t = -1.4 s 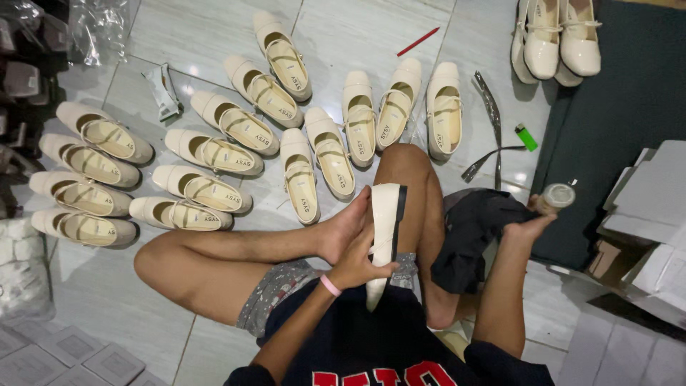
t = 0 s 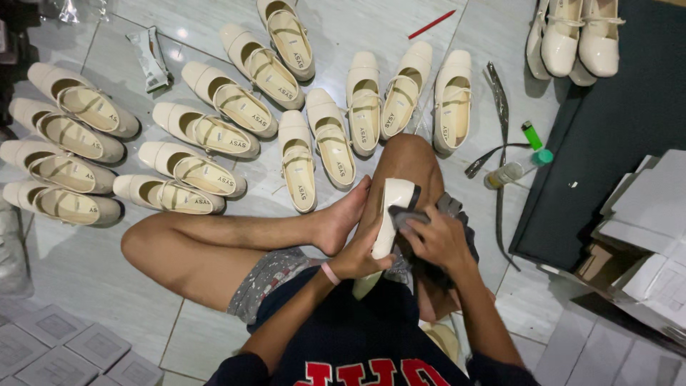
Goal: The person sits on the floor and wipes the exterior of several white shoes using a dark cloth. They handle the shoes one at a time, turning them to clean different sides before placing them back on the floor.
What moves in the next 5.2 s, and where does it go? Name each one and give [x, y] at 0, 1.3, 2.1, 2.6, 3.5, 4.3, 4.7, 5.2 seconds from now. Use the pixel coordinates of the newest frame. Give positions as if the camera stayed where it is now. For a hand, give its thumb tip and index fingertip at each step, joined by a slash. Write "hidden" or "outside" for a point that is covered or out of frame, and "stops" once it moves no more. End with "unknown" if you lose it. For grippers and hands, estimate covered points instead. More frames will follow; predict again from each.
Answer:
cream Mary Jane shoe: [388, 231] [380, 235] [392, 229] [390, 230] [383, 238] [384, 233] [368, 215] [359, 242]
dark cloth: [442, 231] [470, 237] [458, 237] [448, 250] [451, 245] [452, 250] [447, 245] [431, 248]
clear plastic bottle with green cap: [518, 169] [520, 183] [520, 189] stops
left hand: [389, 227]/[404, 188] [388, 263]/[387, 222] [401, 261]/[391, 210] [398, 263]/[393, 215] [377, 232]/[377, 213] [376, 230]/[380, 222] [358, 227]/[382, 227] [283, 231]/[366, 206]
right hand: [408, 230]/[414, 224] [512, 186]/[555, 195] [451, 225]/[457, 222] [425, 229]/[413, 214] [392, 269]/[402, 247] [395, 307]/[390, 292] [408, 286]/[416, 271] [413, 256]/[415, 248]

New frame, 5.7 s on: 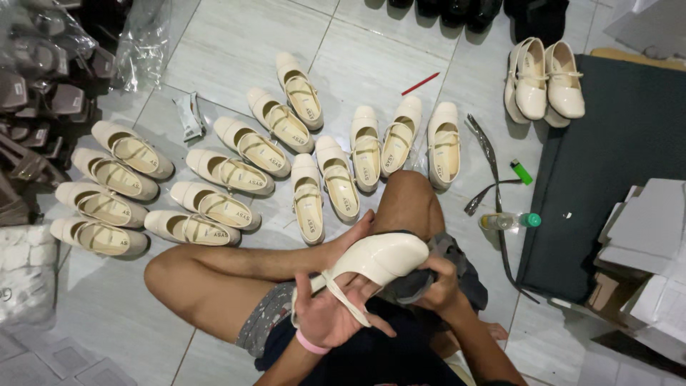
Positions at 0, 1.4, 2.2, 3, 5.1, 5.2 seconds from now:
cream Mary Jane shoe: [362, 270] [346, 267] [445, 192] [491, 132] stops
cream Mary Jane shoe: [532, 78] [532, 78] [532, 78] [532, 78] [525, 42] [529, 27]
cream Mary Jane shoe: [512, 89] [512, 89] [512, 89] [512, 89] [531, 62] [541, 46]
dark cloth: [439, 273] [432, 269] [463, 301] [439, 282] hidden hidden
left hand: [292, 267]/[374, 241] [384, 314]/[374, 251] [422, 221]/[463, 249] [451, 190]/[459, 191] [534, 18]/[524, 22] [537, 11]/[524, 11]
right hand: [397, 288]/[410, 276] [388, 277]/[397, 264] [453, 278]/[450, 268] [474, 275]/[459, 276] [656, 235]/[639, 234] [655, 242]/[639, 241]

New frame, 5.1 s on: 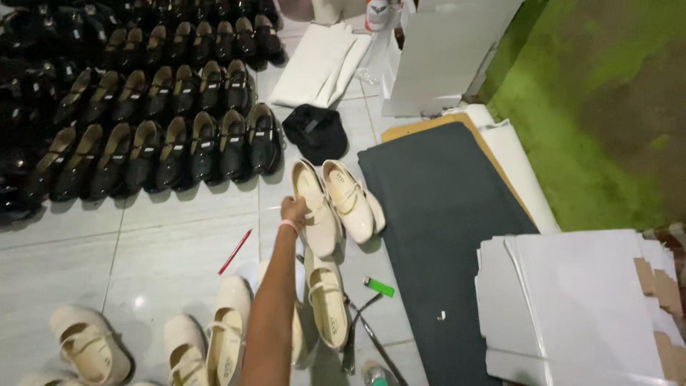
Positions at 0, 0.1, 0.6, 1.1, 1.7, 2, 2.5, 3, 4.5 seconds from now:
cream Mary Jane shoe: [315, 207] [302, 203] [274, 377] outside outside outside outside outside outside
cream Mary Jane shoe: [332, 218] [324, 211] outside outside outside outside outside stops
clear plastic bottle with green cap: [375, 375] [375, 375] [375, 375] [375, 375] [375, 375] [375, 375] outside outside outside
left hand: [303, 194]/[301, 196] [293, 197]/[288, 197] outside outside outside outside outside outside outside
right hand: [532, 365]/[519, 366] [535, 378]/[524, 378] outside outside outside outside outside outside outside

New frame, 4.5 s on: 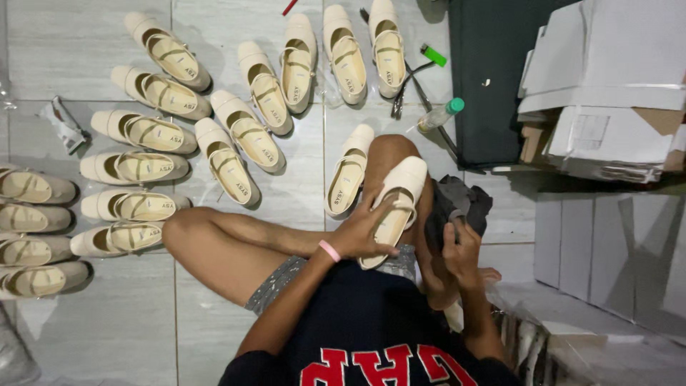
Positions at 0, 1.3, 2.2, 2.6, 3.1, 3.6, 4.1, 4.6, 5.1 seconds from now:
cream Mary Jane shoe: [392, 209] [396, 219] [395, 216] [395, 221] stops
clear plastic bottle with green cap: [439, 116] [439, 116] [439, 116] [439, 116] [439, 116] [439, 116] [439, 116] [439, 116] [456, 140]
left hand: [392, 261]/[394, 196] [393, 284]/[396, 251] [396, 280]/[398, 249] [394, 280]/[398, 249] [394, 282]/[396, 250] [395, 284]/[395, 250] [395, 285]/[385, 233] [401, 285]/[387, 238] [417, 239]/[408, 202]
right hand: [447, 225]/[447, 222] [401, 243]/[402, 235] [412, 249]/[407, 239] [402, 249]/[397, 239] [405, 249]/[406, 239] [404, 246]/[401, 233] [437, 230]/[425, 222] [468, 209]/[461, 208] [458, 136]/[476, 130]

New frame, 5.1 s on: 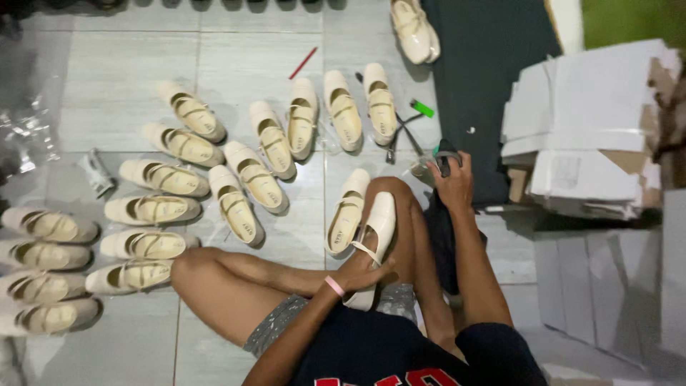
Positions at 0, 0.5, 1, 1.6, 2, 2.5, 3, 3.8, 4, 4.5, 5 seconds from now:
cream Mary Jane shoe: [372, 247] [355, 251] [348, 250] [350, 252] [362, 253] [373, 257] [373, 256] [374, 252] [357, 247] [297, 287] [275, 274]
dark cloth: [442, 231] [440, 220] [435, 207] [442, 216] [435, 222] [449, 236] [443, 236] [445, 233] [430, 242] [339, 239] [330, 268]
clear plastic bottle with green cap: [431, 168] [431, 151] [478, 150] [467, 150] [429, 167] [432, 159] stops
left hand: [395, 262]/[387, 227] [315, 250]/[365, 223] [297, 234]/[360, 223] [318, 231]/[366, 229] [342, 234]/[376, 234] [365, 265]/[378, 247] [372, 267]/[386, 246] [374, 269]/[381, 254] [349, 266]/[361, 230] [291, 319]/[309, 244] [300, 327]/[287, 265]
right hand: [433, 164]/[448, 158] [442, 144]/[464, 148] [490, 150]/[476, 144] [492, 149]/[506, 154] [433, 161]/[448, 161] [414, 261]/[420, 258] [391, 262]/[391, 249] [402, 266]/[405, 256] [389, 269]/[390, 262] [341, 261]/[345, 249] [325, 281]/[343, 268]

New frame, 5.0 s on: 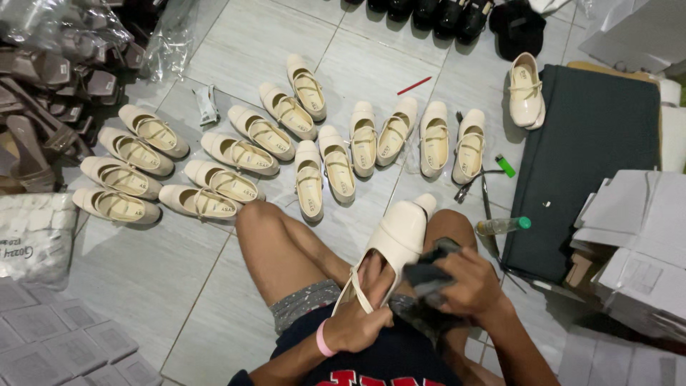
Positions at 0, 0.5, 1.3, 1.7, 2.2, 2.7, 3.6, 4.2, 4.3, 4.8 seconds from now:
cream Mary Jane shoe: [383, 263] [373, 272] [374, 273] [373, 271] [365, 274] [363, 279] [376, 279] [380, 285] [380, 280] [399, 256]
dark cloth: [431, 279] [434, 280] [417, 275] [440, 270] [437, 267] [442, 269] [444, 272] [450, 271] stops
left hand: [391, 319]/[396, 259] [369, 301]/[382, 240] [377, 316]/[386, 262] [374, 314]/[384, 250] [354, 294]/[373, 239] [350, 285]/[373, 249] [337, 292]/[375, 285] [333, 288]/[380, 287] [333, 286]/[381, 284] [359, 258]/[389, 237]
right hand: [423, 289]/[442, 284] [403, 296]/[413, 287] [410, 278]/[407, 261] [411, 319]/[418, 304] [398, 296]/[397, 281] [396, 308]/[389, 292] [405, 343]/[393, 323] [407, 343]/[387, 320] [408, 358]/[384, 337] [420, 317]/[428, 313]

